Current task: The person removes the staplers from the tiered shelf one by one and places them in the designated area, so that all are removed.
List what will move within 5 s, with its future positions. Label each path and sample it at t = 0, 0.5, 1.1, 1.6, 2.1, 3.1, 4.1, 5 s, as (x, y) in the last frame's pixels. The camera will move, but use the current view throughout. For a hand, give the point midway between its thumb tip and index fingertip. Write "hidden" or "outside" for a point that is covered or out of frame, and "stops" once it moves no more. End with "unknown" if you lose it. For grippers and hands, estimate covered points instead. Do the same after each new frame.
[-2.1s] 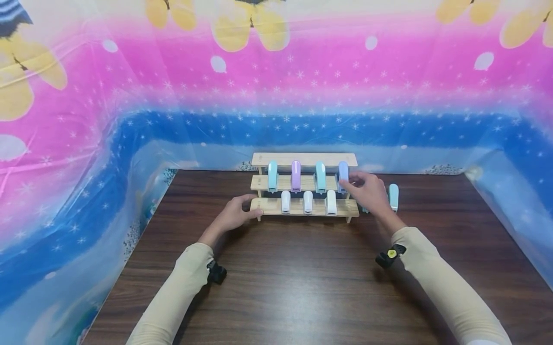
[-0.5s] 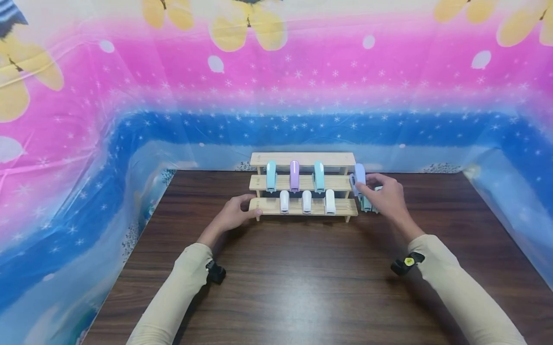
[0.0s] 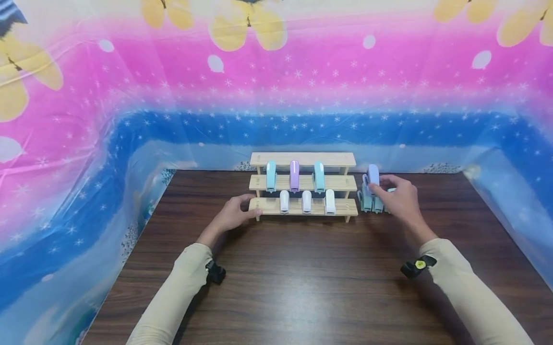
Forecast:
periwinkle blue stapler: (373, 178) (390, 178) (405, 179) (409, 184) (406, 192) (405, 196) stops
right hand: (364, 180) (380, 179) (395, 181) (400, 185) (397, 192) (396, 196) (391, 180) (351, 177)

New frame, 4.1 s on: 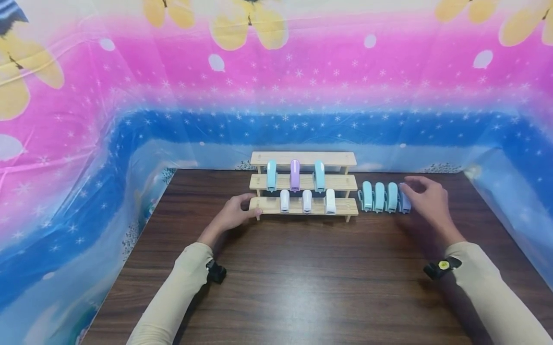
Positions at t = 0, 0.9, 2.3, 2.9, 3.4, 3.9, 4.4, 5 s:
mint green stapler: (320, 174) (320, 174) (320, 174) (320, 175) (320, 175) (324, 175) (336, 173) (349, 174)
right hand: (392, 180) (351, 177) (315, 175) (313, 176) (313, 176) (317, 176) (327, 174) (340, 176)

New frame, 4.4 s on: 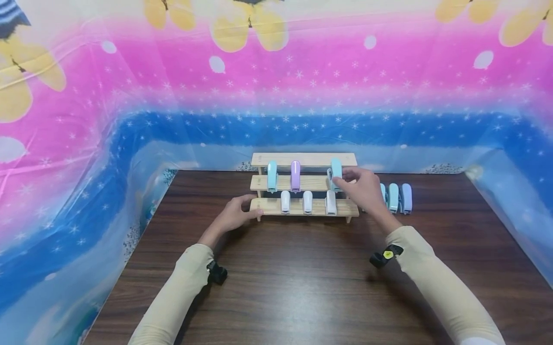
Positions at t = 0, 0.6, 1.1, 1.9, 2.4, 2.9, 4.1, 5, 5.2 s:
mint green stapler: (336, 173) (350, 175) (362, 175) (383, 177) (399, 176) (414, 179) (421, 195) stops
right hand: (328, 175) (340, 177) (352, 178) (374, 179) (388, 177) (404, 179) (412, 195) stops

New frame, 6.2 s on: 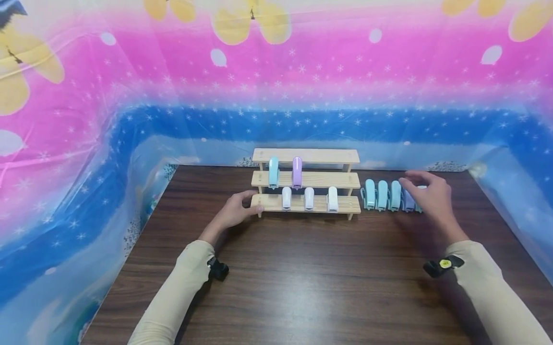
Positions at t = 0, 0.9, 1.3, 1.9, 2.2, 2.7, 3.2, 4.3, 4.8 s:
right hand: (392, 175) (346, 171) (326, 173) (304, 173) (296, 174) (292, 174) (290, 174) (292, 176) (297, 177)

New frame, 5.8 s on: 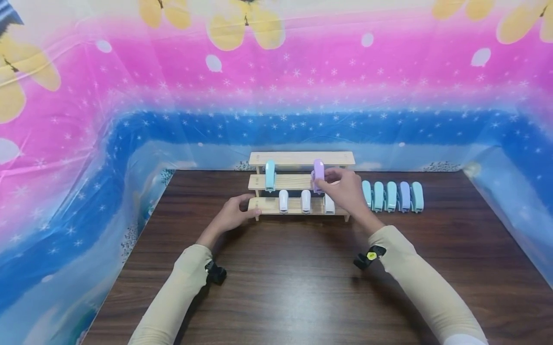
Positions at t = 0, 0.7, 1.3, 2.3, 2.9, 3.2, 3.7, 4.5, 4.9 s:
pinkish purple stapler: (318, 175) (338, 174) (351, 173) (382, 174) (408, 174) (414, 174) (428, 175) (439, 185) (436, 193)
right hand: (312, 177) (329, 176) (343, 175) (373, 176) (397, 175) (404, 175) (416, 176) (429, 186) (427, 192)

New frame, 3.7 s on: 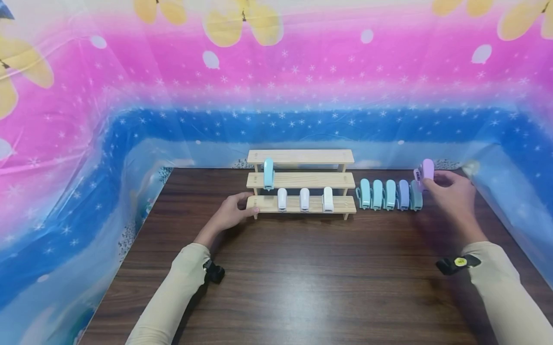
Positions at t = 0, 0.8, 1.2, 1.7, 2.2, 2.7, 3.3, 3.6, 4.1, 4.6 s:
pinkish purple stapler: (427, 173) (438, 183) (435, 191) (431, 194) stops
right hand: (415, 174) (428, 184) (426, 190) (422, 193) (423, 193) (425, 186) (419, 175) (408, 171) (378, 170) (348, 169)

